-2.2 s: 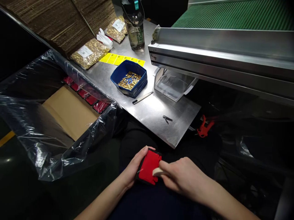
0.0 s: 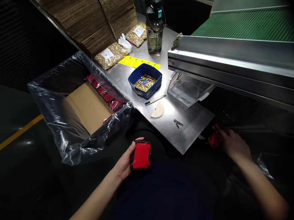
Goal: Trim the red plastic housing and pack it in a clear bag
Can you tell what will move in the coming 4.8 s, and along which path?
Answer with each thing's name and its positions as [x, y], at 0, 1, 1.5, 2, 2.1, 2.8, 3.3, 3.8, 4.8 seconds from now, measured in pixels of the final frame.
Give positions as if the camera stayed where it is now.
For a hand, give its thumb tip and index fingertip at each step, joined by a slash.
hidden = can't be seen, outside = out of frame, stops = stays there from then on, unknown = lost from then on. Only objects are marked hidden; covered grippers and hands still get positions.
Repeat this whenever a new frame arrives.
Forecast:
red and black plastic housing: [141, 155] [136, 160] [146, 155] [144, 167] [145, 166] [155, 157] [172, 146] [185, 141] [195, 137]
orange air blow gun: [215, 137] [154, 168] [171, 168] [183, 153] [184, 156] [190, 172] [212, 136] [216, 134] [218, 134]
left hand: [135, 141]/[142, 139] [137, 151]/[136, 145] [146, 165]/[144, 139] [139, 185]/[148, 151] [133, 174]/[143, 143] [150, 171]/[154, 137] [163, 137]/[168, 137] [175, 133]/[174, 129] unknown
right hand: [224, 138]/[218, 131] [162, 170]/[163, 168] [180, 174]/[181, 175] [188, 165]/[195, 163] [185, 169]/[193, 164] [199, 178]/[195, 179] [219, 137]/[211, 129] [221, 142]/[218, 130] [218, 151]/[216, 148]

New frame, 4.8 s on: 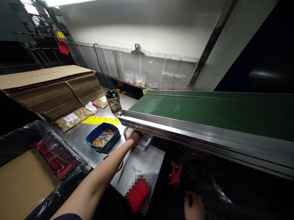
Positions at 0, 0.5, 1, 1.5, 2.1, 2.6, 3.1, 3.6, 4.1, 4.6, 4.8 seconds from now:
red and black plastic housing: [139, 194] [139, 194] [139, 194] [139, 194] [139, 194] [138, 194] [137, 194] [139, 185] [160, 191] [146, 215] [147, 218]
small clear plastic bag: hidden [135, 142] [135, 185] [134, 196] [130, 201] [124, 206] [117, 206] [124, 202] [135, 205] [145, 195] [147, 192]
right hand: [188, 196]/[187, 193] [187, 191]/[189, 191] [134, 174]/[134, 180] [129, 204]/[132, 208] [131, 200]/[132, 207] [132, 187]/[133, 195] [134, 208]/[132, 214] [137, 198]/[136, 197] [161, 207]/[162, 205] outside outside

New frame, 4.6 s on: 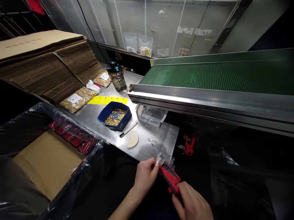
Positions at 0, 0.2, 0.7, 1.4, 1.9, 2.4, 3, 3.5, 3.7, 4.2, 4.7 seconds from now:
red and black plastic housing: [170, 178] [172, 180] [180, 167] [184, 163] [177, 165] [174, 165] [175, 170] [168, 188] [164, 189] [158, 186] [158, 188]
small clear plastic bag: [164, 163] [166, 160] [173, 159] [177, 157] [168, 162] [164, 165] [165, 170] [167, 186] [166, 186] [160, 191] [163, 193]
left hand: [159, 161]/[153, 172] [163, 163]/[158, 172] [163, 164]/[167, 165] [166, 168]/[170, 169] [170, 174]/[173, 176] [160, 163]/[159, 166] [164, 174]/[164, 177] [171, 187]/[166, 162] [168, 178]/[159, 156] [162, 169]/[163, 164] [159, 165]/[162, 177]
right hand: [176, 192]/[175, 190] [173, 192]/[171, 191] [177, 177]/[178, 179] [181, 174]/[180, 175] [174, 178]/[173, 177] [172, 173]/[170, 168] [173, 178]/[166, 178] [168, 166]/[166, 167] [174, 160]/[169, 163] [171, 177]/[172, 182] [175, 178]/[169, 166]

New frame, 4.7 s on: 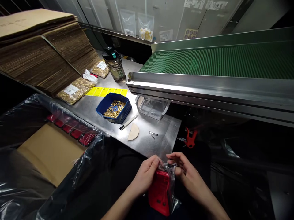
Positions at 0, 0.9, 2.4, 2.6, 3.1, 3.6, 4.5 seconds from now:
red and black plastic housing: [161, 191] [163, 156] [159, 167] [154, 164] [152, 168] [172, 205] [157, 179]
small clear plastic bag: [164, 185] [163, 157] [159, 169] [154, 164] [152, 170] [171, 197] [158, 179]
left hand: [160, 158]/[162, 169] [156, 162]/[161, 164] [153, 155]/[162, 167] [152, 157]/[156, 162] [156, 190]/[151, 153] [148, 191]/[158, 159] [162, 186]/[158, 163]
right hand: [177, 171]/[170, 159] [175, 165]/[168, 159] [164, 179]/[161, 185] [156, 182]/[156, 186] [162, 166]/[164, 168] [167, 175]/[171, 178] [161, 171]/[161, 180]

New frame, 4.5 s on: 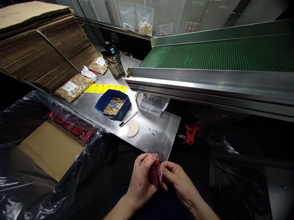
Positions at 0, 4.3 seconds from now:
left hand: [162, 181]/[157, 158] [131, 112]/[130, 115]
right hand: [160, 166]/[160, 175] [165, 138]/[160, 140]

